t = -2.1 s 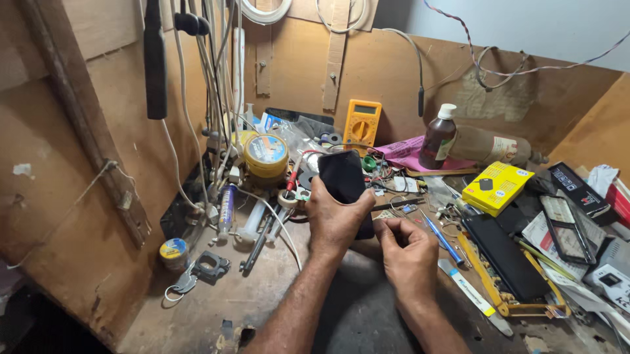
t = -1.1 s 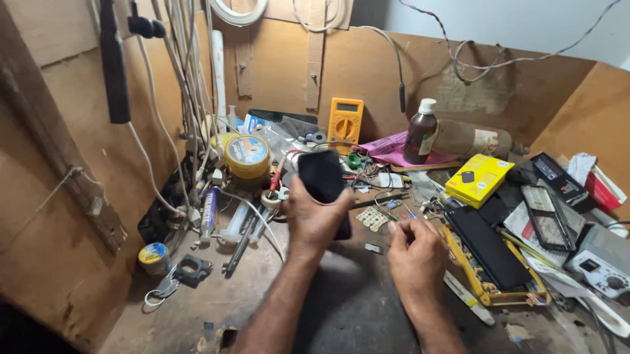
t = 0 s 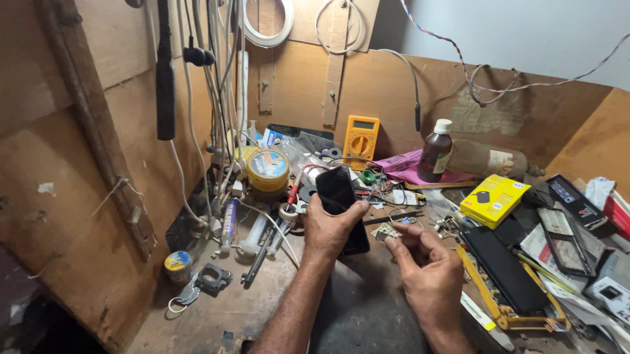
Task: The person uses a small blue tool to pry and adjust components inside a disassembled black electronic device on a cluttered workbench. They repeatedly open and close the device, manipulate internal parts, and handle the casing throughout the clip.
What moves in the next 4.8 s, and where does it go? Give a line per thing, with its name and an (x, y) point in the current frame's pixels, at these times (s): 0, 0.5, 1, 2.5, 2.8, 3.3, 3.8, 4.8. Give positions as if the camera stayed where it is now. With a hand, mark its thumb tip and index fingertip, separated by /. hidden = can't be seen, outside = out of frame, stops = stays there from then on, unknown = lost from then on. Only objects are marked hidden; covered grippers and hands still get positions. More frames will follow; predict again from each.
small flat metal piece: (383, 237) (370, 224) (370, 225) (374, 227) (374, 227) (386, 230) (372, 223) (375, 224)
right hand: (391, 243)/(395, 228) (379, 226)/(381, 216) (377, 226)/(380, 217) (379, 227)/(375, 222) (382, 230)/(380, 217) (392, 240)/(393, 227) (381, 226)/(382, 219) (379, 223)/(376, 216)

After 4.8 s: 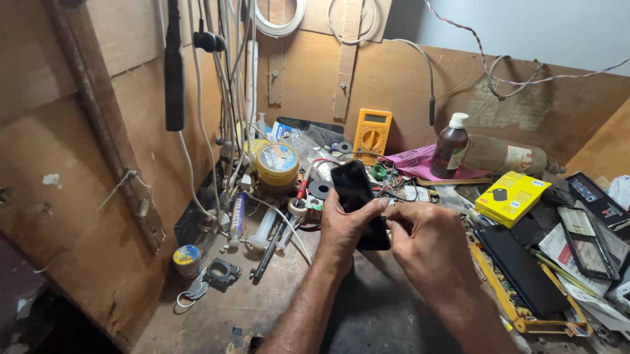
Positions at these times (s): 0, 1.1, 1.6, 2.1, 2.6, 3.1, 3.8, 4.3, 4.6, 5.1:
small flat metal piece: (386, 221) hidden (403, 246) (411, 233) (401, 227) (391, 217) (395, 218) hidden hidden hidden
left hand: (384, 201)/(367, 188) (387, 203)/(366, 191) (364, 197)/(360, 184) (368, 197)/(363, 183) (375, 196)/(362, 185) (380, 196)/(362, 185) (385, 199)/(362, 181) (392, 200)/(362, 183) (392, 199)/(359, 186) (394, 199)/(352, 188)
right hand: (390, 220)/(388, 213) (391, 221)/(392, 215) (409, 250)/(408, 240) (416, 243)/(417, 225) (410, 228)/(407, 225) (402, 219)/(401, 207) (401, 222)/(399, 213) stops

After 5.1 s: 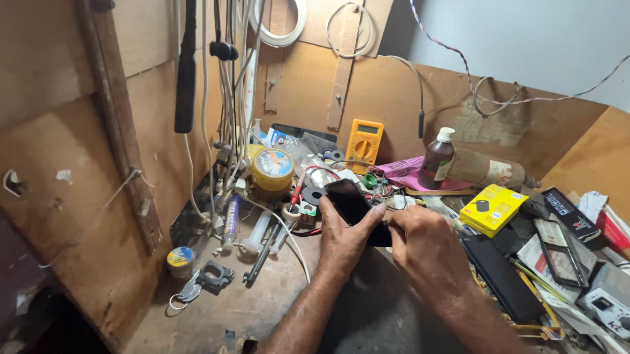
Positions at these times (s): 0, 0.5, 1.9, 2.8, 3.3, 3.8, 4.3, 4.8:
black smartphone body: (359, 212) (357, 212) (364, 228) (374, 219) (360, 236) stops
black phone back cover: (503, 278) (503, 278) (493, 265) (497, 262) (465, 252) (419, 242) (411, 242) (373, 231)
left hand: (383, 207)/(342, 195) (380, 208)/(339, 194) (364, 246)/(368, 211) (359, 214)/(351, 206) (353, 209)/(355, 206) (347, 208)/(352, 205) (330, 198)/(358, 201) (330, 196)/(361, 201)
right hand: (389, 225)/(388, 222) (394, 231)/(390, 220) (474, 263)/(488, 253) (489, 286)/(520, 266) (453, 275)/(481, 250) (403, 260)/(433, 235) (394, 257)/(426, 236) (358, 249)/(392, 224)

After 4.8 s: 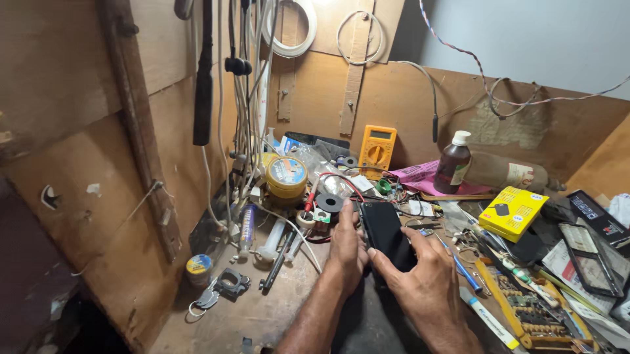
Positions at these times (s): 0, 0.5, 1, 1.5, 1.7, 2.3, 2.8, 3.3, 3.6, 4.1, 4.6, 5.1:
black smartphone body: (379, 244) (383, 245) (386, 242) (384, 237) (383, 238) (406, 231) (426, 243) (413, 254) (409, 258) (411, 253) (419, 232) (425, 246)
black phone back cover: (389, 238) (388, 240) (388, 238) (385, 236) (383, 237) (407, 229) (428, 240) (415, 249) (411, 252) (412, 248) (419, 230) (426, 242)
left hand: (344, 203)/(375, 207) (351, 202)/(384, 207) (357, 202)/(385, 217) (373, 224)/(372, 212) (373, 224)/(370, 211) (367, 208)/(373, 208) (386, 228)/(381, 207) (392, 243)/(391, 230) (393, 247)/(395, 235) (399, 248)/(404, 236) (389, 230)/(390, 219) (410, 245)/(401, 226)
right hand: (374, 256)/(408, 230) (373, 259)/(404, 232) (373, 259)/(402, 233) (391, 293)/(397, 252) (407, 276)/(395, 251) (437, 253)/(438, 235) (442, 251)/(449, 238) (427, 259)/(431, 248) (422, 259)/(426, 244) (420, 256)/(424, 241) (433, 251)/(463, 226) (444, 251)/(449, 238)

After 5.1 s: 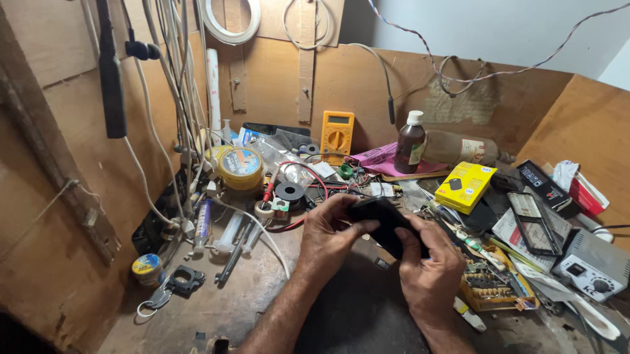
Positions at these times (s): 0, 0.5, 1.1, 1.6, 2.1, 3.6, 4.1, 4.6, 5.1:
black smartphone body: (387, 225) (377, 233) (368, 238) (367, 233) (362, 235) (379, 235) (370, 235) (366, 233) (365, 229)
black phone back cover: (388, 221) (379, 228) (369, 232) (368, 226) (363, 228) (380, 228) (371, 228) (367, 225) (366, 221)
left hand: (373, 226)/(364, 208) (365, 228)/(365, 204) (366, 230)/(366, 221) (357, 223)/(356, 214) (352, 222)/(356, 215) (370, 227)/(371, 217) (364, 227)/(367, 214) (362, 222)/(364, 214) (357, 214)/(355, 210)
right hand: (404, 228)/(408, 216) (393, 235)/(394, 222) (382, 236)/(380, 224) (379, 231)/(384, 219) (370, 225)/(378, 223) (397, 238)/(399, 227) (382, 233)/(393, 224) (375, 228)/(378, 216) (374, 226)/(380, 218)

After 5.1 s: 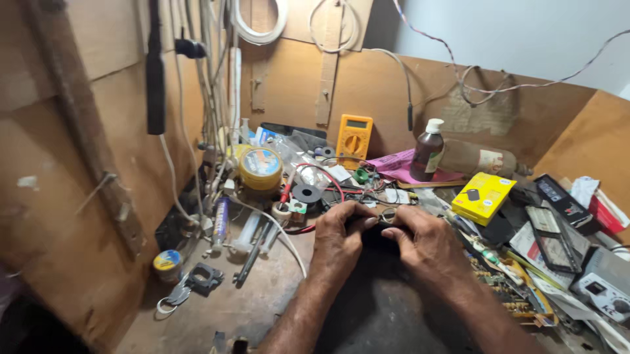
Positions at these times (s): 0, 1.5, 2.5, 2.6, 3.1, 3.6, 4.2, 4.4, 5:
black smartphone body: (379, 235) (394, 236) (396, 237) (393, 234) (399, 223) (384, 241) stops
black phone back cover: (380, 227) (395, 228) (396, 229) (394, 227) (401, 219) (386, 234) stops
left hand: (371, 220)/(370, 216) (376, 232)/(378, 215) (371, 232)/(375, 217) (365, 229)/(371, 214) (382, 225)/(370, 191) (377, 232)/(380, 219) (376, 233)/(380, 225) (371, 234)/(374, 223) (369, 237)/(374, 226)
right hand: (388, 233)/(394, 225) (414, 237)/(420, 228) (425, 236)/(425, 229) (422, 233)/(422, 226) (418, 218)/(420, 205) (393, 241)/(398, 230) (390, 239)/(401, 230) (391, 238)/(400, 229) (392, 242)/(395, 229)

